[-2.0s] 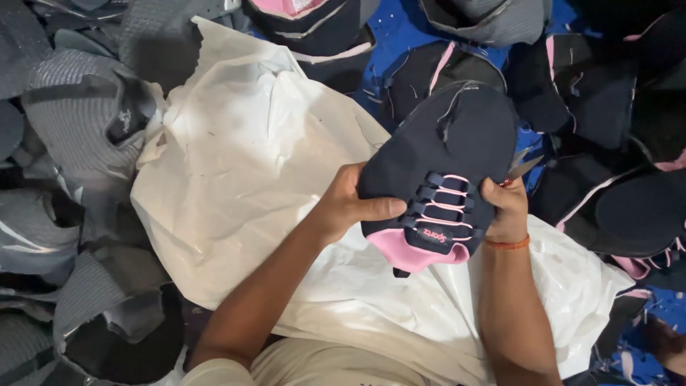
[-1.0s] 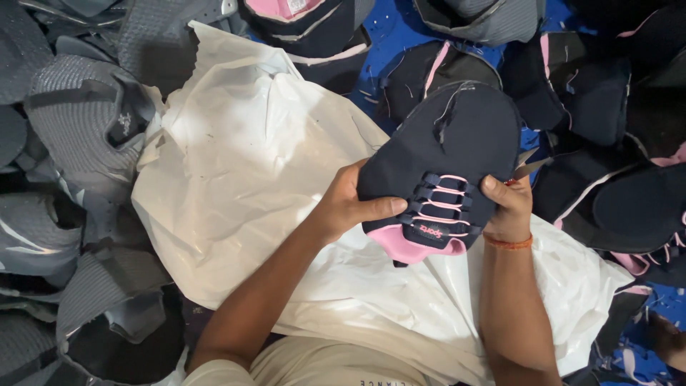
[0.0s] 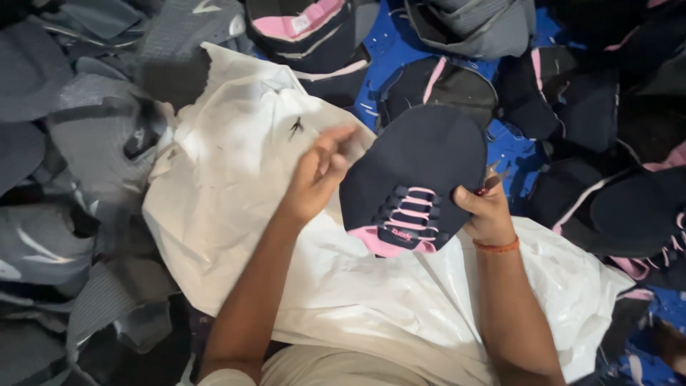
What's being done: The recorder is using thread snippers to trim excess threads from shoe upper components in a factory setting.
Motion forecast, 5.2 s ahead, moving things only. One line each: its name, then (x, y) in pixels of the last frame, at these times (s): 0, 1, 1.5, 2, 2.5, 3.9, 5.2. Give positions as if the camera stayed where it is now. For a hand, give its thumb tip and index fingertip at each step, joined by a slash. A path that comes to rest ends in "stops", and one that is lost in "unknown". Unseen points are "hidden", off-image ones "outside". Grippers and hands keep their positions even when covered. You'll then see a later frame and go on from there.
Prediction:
red-handled thread snippers: (491, 181) (477, 177) (480, 175) (450, 180) (470, 169) hidden hidden
navy shoe upper with pink laces: (414, 180) (420, 172) (441, 154) (436, 163) (428, 168) (426, 187) (366, 188)
navy shoe upper with pink laces: hidden hidden hidden hidden (599, 162) (531, 163) (482, 141)
left hand: (346, 157)/(350, 133) (375, 163)/(371, 164) (428, 220)/(435, 205) (414, 227)/(407, 210) (392, 209)/(386, 202) (565, 191)/(551, 182) (403, 142)/(433, 126)
right hand: (455, 190)/(453, 149) (449, 201)/(440, 162) (440, 185)/(440, 161) (418, 189)/(417, 180) (435, 178)/(431, 159) (417, 178)/(410, 168) (438, 197)/(429, 182)

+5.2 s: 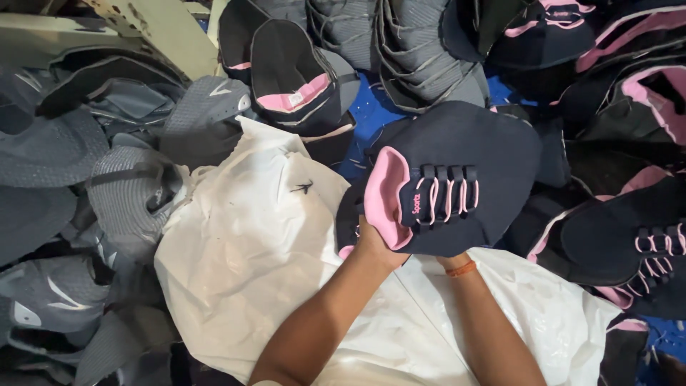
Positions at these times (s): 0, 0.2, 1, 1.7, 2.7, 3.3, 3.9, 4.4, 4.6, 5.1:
red-handled thread snippers: hidden hidden (450, 233) hidden (433, 191) (398, 214) (403, 225) (392, 229) stops
navy shoe upper with pink laces: (349, 220) (357, 221) (381, 215) stops
navy shoe upper with pink laces: (450, 180) (454, 180) (432, 175) (461, 208) (360, 212) stops
left hand: (385, 185)/(409, 170) (389, 191)/(408, 176) (394, 205)/(387, 169) (442, 277)/(446, 263) (372, 245)/(370, 209) (346, 239)/(344, 222) (377, 237)/(372, 231) (363, 237)/(365, 227) (371, 229)/(364, 223) (370, 228)/(365, 230)
right hand: (424, 235)/(416, 223) (419, 197)/(410, 185) (494, 190)/(469, 193) (473, 206)/(439, 192) (410, 195)/(408, 195) (396, 219)/(409, 212) (402, 236)/(412, 219) (392, 241)/(396, 225) stops

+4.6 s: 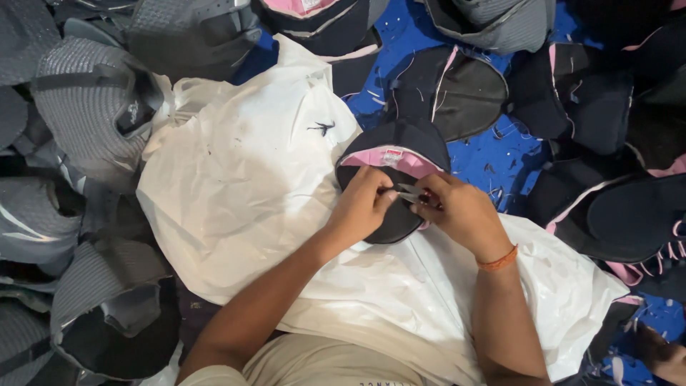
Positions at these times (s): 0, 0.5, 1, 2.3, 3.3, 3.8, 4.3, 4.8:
red-handled thread snippers: (414, 195) (414, 195) (410, 179) (378, 180) (498, 152) (506, 160) (467, 164) (445, 194)
navy shoe upper with pink laces: (392, 179) (392, 180) (391, 177) (390, 175) (420, 175) (426, 200) (441, 204) (413, 165)
left hand: (391, 194)/(384, 186) (390, 191)/(383, 193) (362, 173)/(360, 174) (337, 169)/(344, 165) (362, 145)/(351, 150) (397, 169)/(395, 157) (431, 225)/(424, 200) (413, 186)/(381, 179)
right hand: (414, 211)/(422, 194) (413, 210)/(423, 191) (409, 188)/(417, 180) (377, 193)/(388, 186) (464, 161)/(475, 136) (477, 178)/(476, 155) (443, 168)/(440, 153) (441, 202)/(444, 184)

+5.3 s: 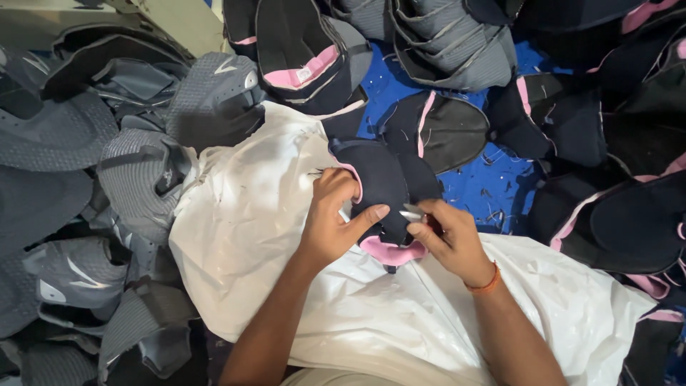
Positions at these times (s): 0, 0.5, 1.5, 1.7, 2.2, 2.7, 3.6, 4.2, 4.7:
red-handled thread snippers: (416, 214) (413, 205) (471, 197) (481, 196) (474, 203) (476, 203) (451, 200) (413, 216) (410, 217)
navy shoe upper with pink laces: (392, 238) (392, 238) (392, 238) (392, 238) (410, 229) (420, 215) (405, 206) (397, 214) (397, 212)
left hand: (387, 211)/(356, 204) (385, 211)/(362, 201) (492, 264)/(493, 259) (391, 211)/(391, 203) (400, 228)/(404, 220) (402, 210)/(390, 186) (399, 212)/(395, 214) (393, 212)/(391, 212) (393, 219)/(392, 216)
right hand: (409, 228)/(417, 211) (412, 212)/(411, 211) (477, 192)/(472, 201) (461, 190)/(465, 193) (443, 216)/(449, 197) (439, 221)/(436, 203) (422, 207)/(420, 193) (409, 225)/(422, 216) (408, 223)/(421, 223)

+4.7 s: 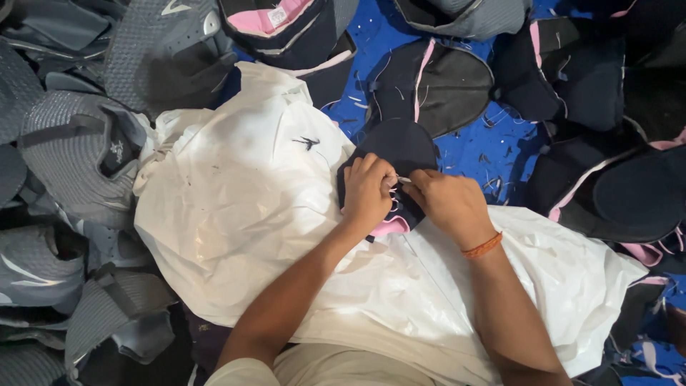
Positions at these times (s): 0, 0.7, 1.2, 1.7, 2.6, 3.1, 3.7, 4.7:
red-handled thread snippers: (408, 181) (409, 184) (438, 155) (448, 158) (446, 157) (437, 164) (438, 160) (462, 161)
navy shoe upper with pink laces: (392, 174) (392, 175) (393, 178) (397, 176) (397, 171) (397, 172) (395, 170) (395, 159)
left hand: (388, 182)/(389, 180) (391, 182)/(391, 179) (340, 157)/(341, 142) (374, 214)/(361, 213) (351, 193)/(349, 180) (382, 221)/(390, 192) (402, 206)/(398, 196) (399, 202)/(393, 201)
right hand: (406, 188)/(420, 187) (408, 192)/(422, 188) (429, 165)/(448, 161) (431, 169)/(458, 156) (429, 167)/(450, 154) (424, 174)/(441, 154) (427, 173)/(443, 153) (437, 167)/(446, 157)

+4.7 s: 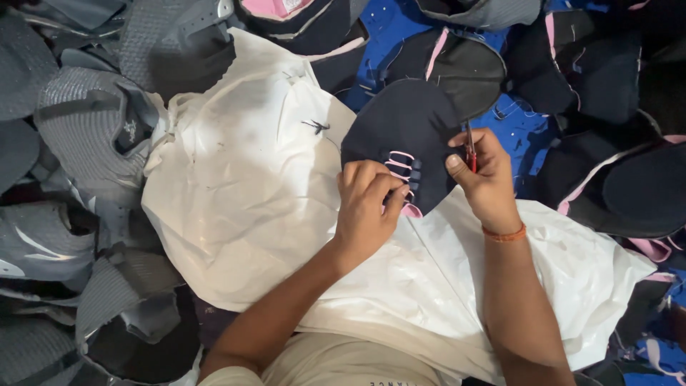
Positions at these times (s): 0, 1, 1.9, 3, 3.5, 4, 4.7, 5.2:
red-handled thread snippers: (471, 151) (475, 154) (495, 159) (575, 153) (538, 129) (558, 143) (532, 139) (531, 143)
navy shoe upper with pink laces: (403, 147) (409, 192) (410, 181) hidden hidden hidden hidden hidden
navy shoe upper with pink laces: (446, 66) (446, 66) (446, 66) (446, 66) (453, 100) (467, 112) (434, 92) (458, 101)
left hand: (406, 190)/(401, 188) (396, 214)/(409, 184) (393, 202)/(398, 187) (465, 167)/(483, 151) (399, 106)/(414, 77) (432, 149)/(440, 115) (441, 147)/(440, 127) (432, 139)/(391, 76)
right hand: (446, 157)/(455, 146) (451, 159)/(457, 155) (468, 157)/(481, 158) (552, 147)/(544, 145) (523, 135)/(509, 131) (516, 172)/(511, 116) (500, 133)/(498, 124) (493, 133)/(499, 139)

